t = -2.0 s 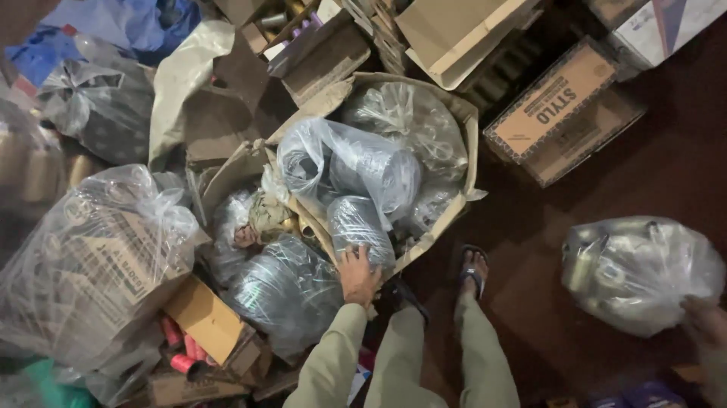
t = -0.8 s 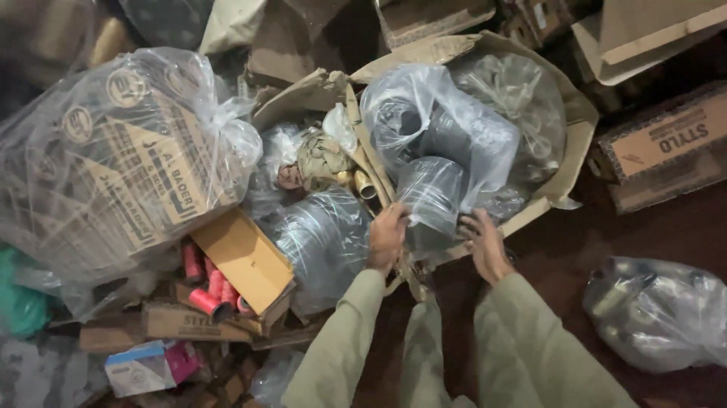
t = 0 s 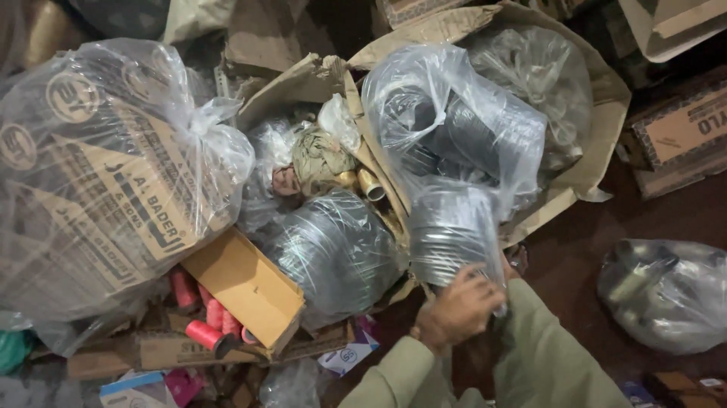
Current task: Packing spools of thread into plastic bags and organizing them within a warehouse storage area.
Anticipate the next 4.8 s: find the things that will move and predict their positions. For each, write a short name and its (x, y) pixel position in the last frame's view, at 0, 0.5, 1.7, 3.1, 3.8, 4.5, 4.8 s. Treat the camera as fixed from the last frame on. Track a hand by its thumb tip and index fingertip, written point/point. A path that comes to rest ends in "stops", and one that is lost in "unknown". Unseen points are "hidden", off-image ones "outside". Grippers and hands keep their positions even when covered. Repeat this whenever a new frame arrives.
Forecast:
short wrapped grey thread spool: (453, 235) (539, 251) (602, 278) (628, 169) stops
translucent white plastic carrier bag: (452, 119) (452, 119) (452, 119) (458, 118) (490, 123) (480, 98) (478, 102)
left hand: (488, 308)/(501, 307) (547, 348)/(556, 358) (517, 233)/(499, 232) (446, 195)/(444, 186) (486, 205)/(481, 190) (525, 146)/(522, 130) (529, 140)/(531, 127)
right hand: (486, 205)/(459, 215) (527, 216)/(490, 216) (647, 256)/(602, 246) (536, 159)/(528, 187) (592, 163)/(576, 187) (603, 162)/(622, 134) (574, 204)/(580, 182)

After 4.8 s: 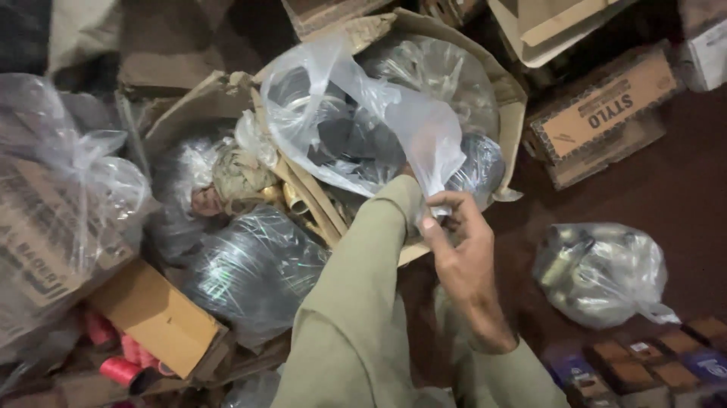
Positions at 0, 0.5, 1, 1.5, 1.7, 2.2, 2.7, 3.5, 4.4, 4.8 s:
translucent white plastic carrier bag: (363, 116) (363, 125) (376, 146) (331, 146) (340, 143) (351, 143) (345, 155) (359, 301) (469, 331) (393, 190)
long wrapped grey thread spool: (392, 134) (394, 138) (395, 165) (486, 71) (483, 112) (504, 103) stops
dark ribbed wrapped thread spool: (301, 100) (301, 100) (301, 100) (301, 100) (301, 100) (300, 123) (298, 150) (232, 377) outside (309, 269)
left hand: (429, 145)/(431, 132) (431, 160)/(435, 159) (346, 143)/(361, 135) (441, 69)/(467, 51) (479, 107)/(481, 103) (320, 132)/(322, 121) (259, 121)/(265, 112) (182, 354)/(201, 316) (298, 378)/(317, 354) (275, 272)/(283, 244)
right hand: (429, 217)/(434, 196) (445, 216)/(447, 196) (462, 204)/(465, 186) (389, 256)/(386, 245) (412, 252)/(415, 224) (403, 226)/(407, 211) (409, 219)/(408, 221) (529, 402)/(543, 406) (674, 269)/(722, 258) (546, 197)/(562, 159)

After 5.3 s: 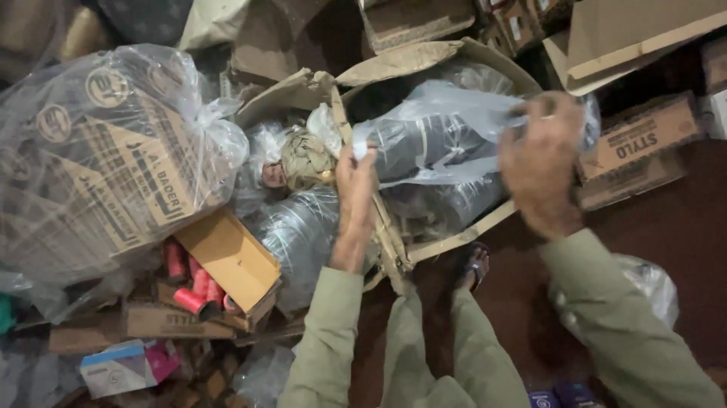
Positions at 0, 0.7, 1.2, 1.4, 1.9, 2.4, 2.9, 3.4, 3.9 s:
translucent white plastic carrier bag: (437, 134) (428, 136) (411, 133) (408, 134) (400, 140) (425, 147) (431, 149) (421, 146) (419, 147)
dark ribbed wrapped thread spool: (409, 145) (391, 155) (405, 143) (399, 144) (392, 149) (397, 143) stops
left hand: (373, 149)/(374, 141) (351, 172)/(354, 163) (342, 164)/(341, 154) (364, 163)/(362, 158) (355, 172)/(354, 163) (354, 176)/(354, 169) (361, 190)/(365, 186) (351, 165)/(350, 159) (371, 185)/(369, 172)
right hand: (499, 133)/(506, 113) (409, 170)/(396, 145) (404, 179)/(384, 173) (407, 135)/(432, 114) (399, 158)/(428, 140) (441, 183)/(447, 165) (476, 197)/(468, 179) (512, 191)/(509, 181) (486, 174)/(495, 176)

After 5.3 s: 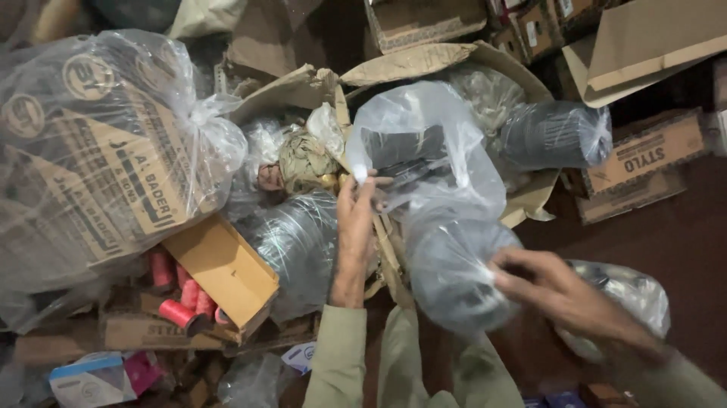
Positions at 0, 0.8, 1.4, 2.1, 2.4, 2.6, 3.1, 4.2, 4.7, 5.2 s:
short wrapped grey thread spool: (459, 272) (417, 188) (442, 175) (455, 183) (455, 183) (455, 183) (455, 183) hidden hidden hidden
translucent white plastic carrier bag: (423, 147) (411, 140) (420, 146) (441, 155) (438, 160) (443, 160) (444, 157) (418, 140) (427, 153) (426, 150)
long wrapped grey thread spool: (553, 135) (553, 135) (553, 135) (553, 135) (553, 135) (565, 134) (519, 134) (539, 189) (422, 181) (410, 179)
left hand: (369, 181)/(374, 171) (357, 172)/(351, 163) (354, 179)/(357, 177) (370, 196)/(374, 197) (367, 200)/(366, 211) (376, 196)/(378, 199) (394, 196)/(392, 198) (387, 197)/(387, 193) (377, 196)/(369, 191) (372, 190)/(383, 197)
right hand: (493, 276)/(485, 281) (447, 179)/(442, 185) (485, 159)/(482, 156) (513, 187)/(527, 194) (505, 182)/(505, 184) (570, 146)/(555, 146) (560, 136)/(561, 124) (620, 189)/(617, 178) (462, 165)/(463, 162) (526, 197)/(522, 193)

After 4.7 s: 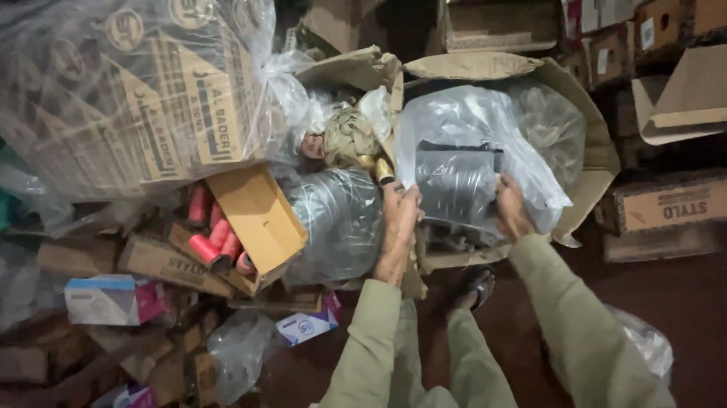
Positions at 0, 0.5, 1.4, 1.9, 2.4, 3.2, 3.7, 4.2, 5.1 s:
translucent white plastic carrier bag: (471, 159) (471, 156) (500, 209) (512, 209) (491, 209) (498, 198) (491, 203) (498, 205) (502, 205)
left hand: (413, 189)/(406, 184) (411, 182)/(419, 191) (526, 217)/(507, 200) (511, 212)/(491, 198) (480, 231)/(480, 215) (512, 214)/(505, 222) (521, 204)/(517, 207) (488, 215)/(495, 209) (516, 197)/(516, 191)
right hand: (499, 180)/(499, 177) (557, 223)/(554, 218) (526, 211)/(530, 184) (508, 217)/(491, 203) (529, 204)/(514, 212) (522, 186)/(509, 189) (500, 192)/(482, 211) (499, 184)/(480, 208) (506, 213)/(506, 211)

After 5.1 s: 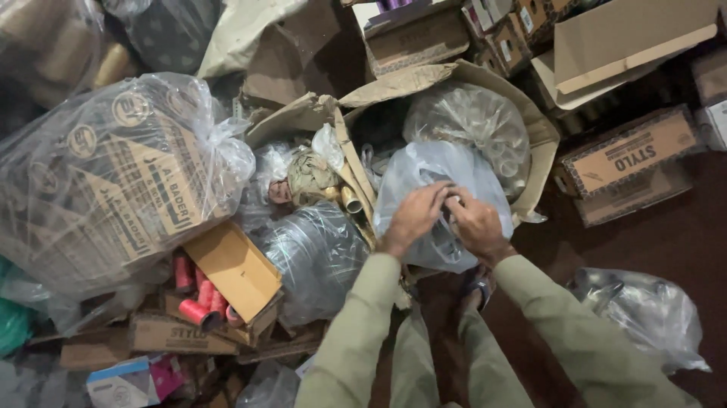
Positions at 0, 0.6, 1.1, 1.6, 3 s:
left hand: (447, 191)/(450, 185) (454, 197)/(456, 189) (422, 186)/(419, 185) (427, 223)/(425, 216) (430, 217)/(430, 222)
right hand: (447, 207)/(446, 206) (445, 214)/(447, 213) (437, 239)/(434, 236) (440, 232)/(442, 227) (453, 241)/(449, 249)

